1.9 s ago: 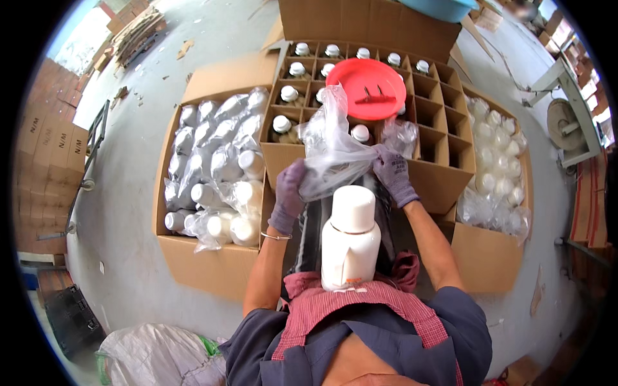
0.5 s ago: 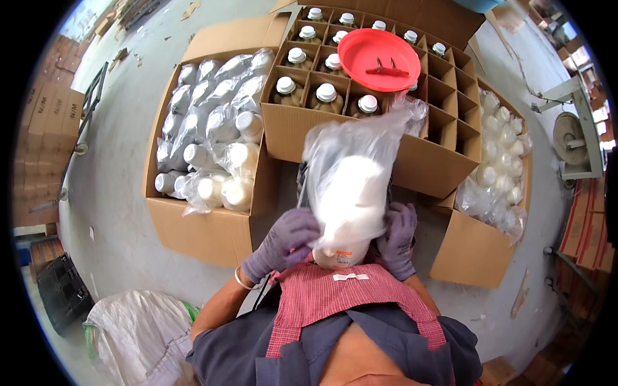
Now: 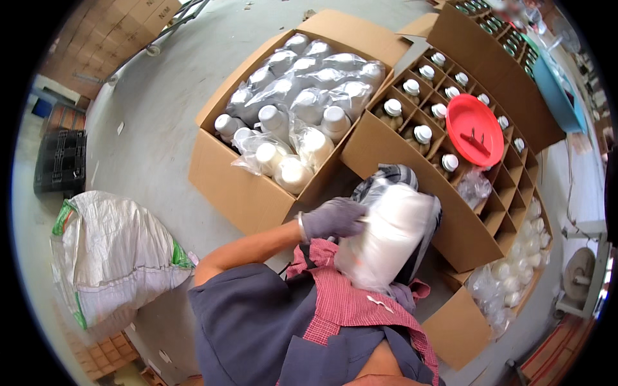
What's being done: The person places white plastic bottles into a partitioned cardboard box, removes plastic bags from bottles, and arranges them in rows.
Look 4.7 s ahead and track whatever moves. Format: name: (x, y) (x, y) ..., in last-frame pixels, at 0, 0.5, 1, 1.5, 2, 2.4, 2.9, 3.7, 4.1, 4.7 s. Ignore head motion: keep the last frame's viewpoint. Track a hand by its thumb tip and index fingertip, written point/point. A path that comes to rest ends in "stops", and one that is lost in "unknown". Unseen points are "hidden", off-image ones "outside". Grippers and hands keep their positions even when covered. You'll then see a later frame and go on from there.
cream thermos flask: (388, 236) (271, 135) (293, 137) (289, 131) stops
clear plastic bag: (388, 232) (277, 133) (290, 136) (288, 130) stops
pale lavender thermos shell with handle: (276, 127) (276, 127) (276, 127) (259, 131) (277, 90) (333, 118) (332, 125) (410, 164) (379, 244) (389, 247)
pale lavender cup lid: (270, 117) (270, 117) (270, 117) (259, 121) (246, 106) (372, 121) (484, 112) (471, 114) stops
round thermos base with black center: hidden hidden hidden hidden hidden hidden hidden (456, 143) (391, 223) (414, 231)
left hand: (360, 231)/(357, 222) (280, 162)/(286, 162) (303, 159)/(296, 159) (268, 123)/(252, 113) (258, 121)/(221, 93) (341, 148)/(330, 108) (338, 142)/(309, 122) (356, 202)/(351, 156) (391, 192)/(403, 187) (400, 236)/(415, 202)
right hand: (385, 297)/(388, 289) (341, 168)/(338, 151) (354, 188)/(353, 174) (339, 190)/(340, 179) (331, 129)/(349, 109) (368, 127)/(377, 109) (459, 135)/(470, 123) (478, 183)/(489, 147) (398, 244)/(404, 230) (409, 256)/(420, 237)

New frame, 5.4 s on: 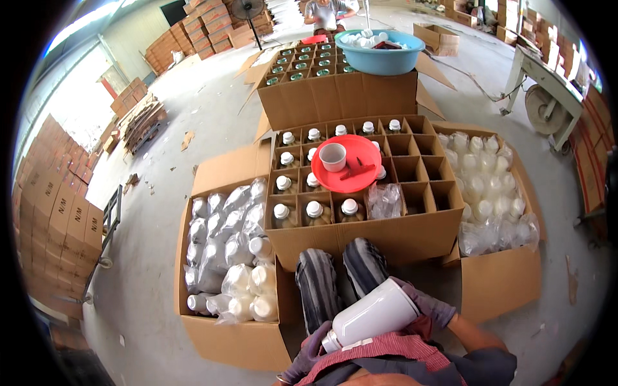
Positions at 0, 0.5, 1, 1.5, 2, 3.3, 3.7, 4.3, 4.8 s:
pale lavender thermos shell with handle: (372, 316) (362, 272) (347, 268) (351, 265) (362, 332) (348, 264) (355, 281) (350, 297) (317, 296)
round thermos base with black center: (405, 297) (403, 267) (382, 250) (401, 252) (390, 317) (364, 166) stops
silver glass thermos liner: (394, 127) (394, 127) (394, 127) (394, 127) (394, 127) (397, 131) (381, 138) (321, 262) (341, 283)
left hand: (338, 353)/(329, 324) (326, 273)/(324, 262) (321, 272)/(319, 256) (281, 271)/(291, 256) (380, 306)/(391, 297) (319, 259)/(338, 258) (339, 231)/(326, 204) (317, 269)/(304, 234) (320, 315)/(322, 294)
right hand: (402, 292)/(389, 282) (396, 264)/(394, 234) (373, 272)/(369, 204) (394, 249)/(381, 218) (394, 360)/(347, 355) (391, 135)/(398, 124) (423, 137)/(412, 137) (386, 270)/(380, 254) (345, 316)/(330, 262)

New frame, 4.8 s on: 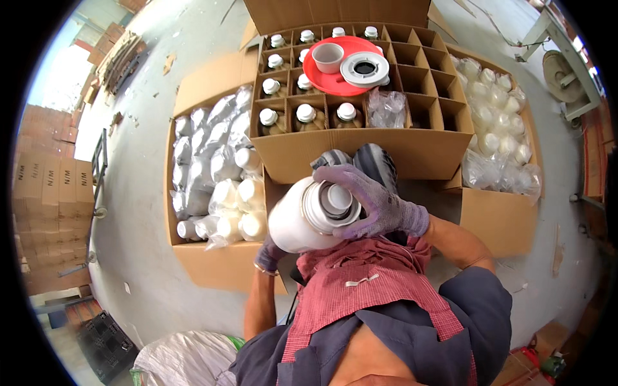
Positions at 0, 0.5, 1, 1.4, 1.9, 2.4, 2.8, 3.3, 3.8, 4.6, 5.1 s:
pale lavender thermos shell with handle: (307, 214) (310, 199) (340, 205) (346, 210) (348, 217) (348, 217) (348, 217) (348, 217) (348, 217) (358, 230) (375, 238)
round thermos base with black center: (364, 69) (364, 69) (364, 69) (363, 70) (344, 107) (340, 116) (361, 127) (356, 144) (363, 144) (360, 209) (401, 229)
silver glass thermos liner: (334, 200) (326, 170) (341, 185) (344, 191) (343, 202) (343, 202) (343, 202) (343, 202) (343, 202) hidden hidden
left hand: (311, 235)/(312, 211) (330, 215)/(323, 192) (340, 189)/(332, 172) (351, 197)/(351, 186) (311, 124)/(333, 116) (322, 123)/(350, 110) (359, 149)/(362, 116) (336, 134)/(362, 121) (358, 186)/(375, 150) (353, 234)/(355, 196) (337, 214)/(337, 202)
right hand: (338, 240)/(322, 174) (312, 208)/(314, 136) (371, 215)/(371, 201) (373, 89)/(368, 71) (371, 105)/(366, 98) (351, 133)/(348, 101) (368, 131)/(353, 116) (352, 146)/(343, 127) (355, 159)/(347, 159) (338, 188)/(328, 183) (392, 213)/(382, 199)

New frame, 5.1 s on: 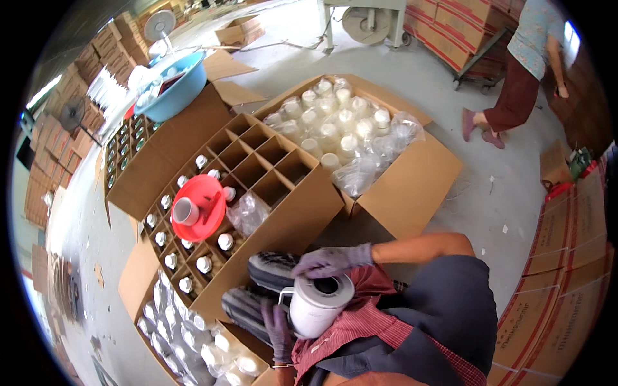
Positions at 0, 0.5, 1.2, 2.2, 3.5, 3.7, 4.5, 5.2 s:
pale lavender thermos shell with handle: (317, 306) (311, 315) (323, 305) (312, 264) (297, 304) (261, 310) (251, 319) (248, 312)
round thermos base with black center: (324, 286) (324, 293) (338, 283) (327, 241) (311, 280) (258, 284) (251, 298) (257, 283)
red two-pronged wrench: (208, 214) (208, 214) (208, 214) (208, 214) (208, 214) (208, 214) (247, 282) (249, 267)
left hand: (280, 313)/(274, 305) (293, 301)/(295, 293) (301, 294)/(307, 289) (287, 263)/(295, 254) (272, 295)/(276, 285) (226, 313)/(237, 303) (220, 315)/(229, 310) (212, 323)/(215, 318)
right hand: (308, 281)/(295, 278) (308, 295)/(294, 282) (324, 276)/(315, 264) (311, 241)/(303, 219) (317, 280)/(298, 271) (247, 243)/(239, 236) (240, 281)/(232, 282) (239, 284)/(247, 284)

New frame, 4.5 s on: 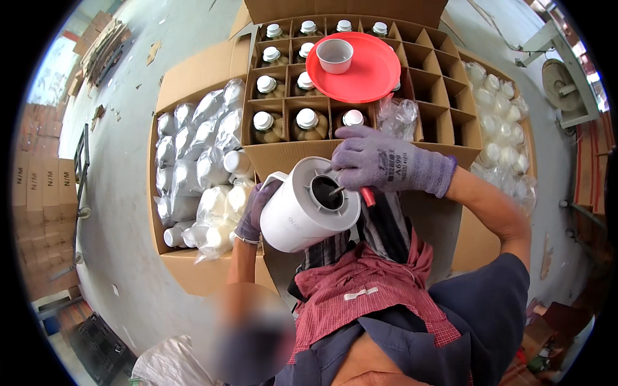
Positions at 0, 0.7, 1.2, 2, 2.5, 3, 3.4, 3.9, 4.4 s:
pale lavender thermos shell with handle: (301, 209) (313, 205) (285, 210) (277, 129) (361, 223) (355, 247) (367, 253) stops
pale lavender cup lid: (334, 56) (334, 56) (334, 56) (360, 127) (371, 157) (354, 207) stops
round thermos base with black center: (325, 193) (356, 192) (285, 173) (221, 134) (355, 275) hidden hidden hidden hidden
red two-pronged wrench: (364, 191) (378, 178) (365, 78) (367, 84) stops
clear plastic bag: hidden hidden hidden hidden hidden hidden hidden (496, 151) (488, 162)
left hand: (277, 182)/(289, 184) (269, 190)/(275, 186) (249, 219)/(242, 193) (294, 169)/(286, 155) (328, 222)/(337, 212) (220, 185)/(209, 179) (200, 160)/(196, 152) (243, 147)/(238, 123) (355, 119)/(366, 100)
right hand: (355, 182)/(349, 176) (354, 185)/(357, 190) (365, 87)/(371, 74) (347, 149)/(351, 96) (359, 139)/(348, 144) (340, 189)/(327, 182) (409, 173)/(400, 167) (489, 162)/(488, 158) (484, 151)/(485, 154)

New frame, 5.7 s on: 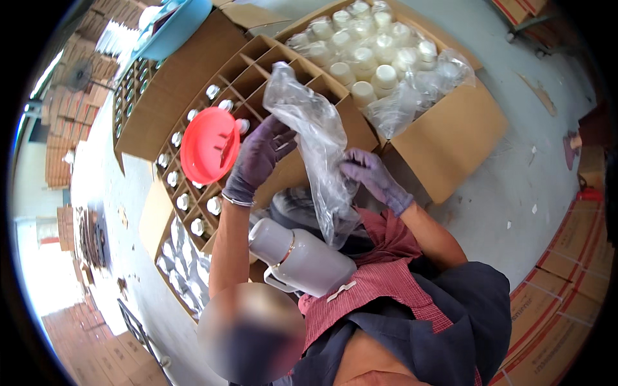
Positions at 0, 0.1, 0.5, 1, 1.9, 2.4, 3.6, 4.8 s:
pale lavender thermos shell with handle: (314, 264) (314, 264) (314, 264) (314, 264) (300, 267) (232, 177) (366, 71) (407, 94)
pale lavender cup lid: (270, 240) (270, 240) (270, 240) (270, 240) (264, 253) hidden hidden hidden
clear plastic bag: (314, 145) (308, 150) (251, 155) (268, 236) (293, 268) (233, 176) (366, 71) (407, 94)
cream thermos flask: (384, 80) (384, 80) (384, 80) (384, 80) (384, 80) (384, 80) (463, 79) (311, 142)
left hand: (268, 126)/(284, 119) (283, 148)/(288, 132) (237, 190)/(244, 175) (281, 265)/(279, 250) (256, 290)/(262, 284) (248, 223)/(242, 221) (345, 75)/(352, 68) (223, 152)/(230, 146)
right hand: (343, 165)/(338, 159) (327, 145)/(324, 142) (286, 151)/(285, 132) (327, 213)/(325, 213) (375, 258)/(371, 255) (397, 137)/(402, 121) (469, 108)/(469, 106) (381, 173)/(378, 144)

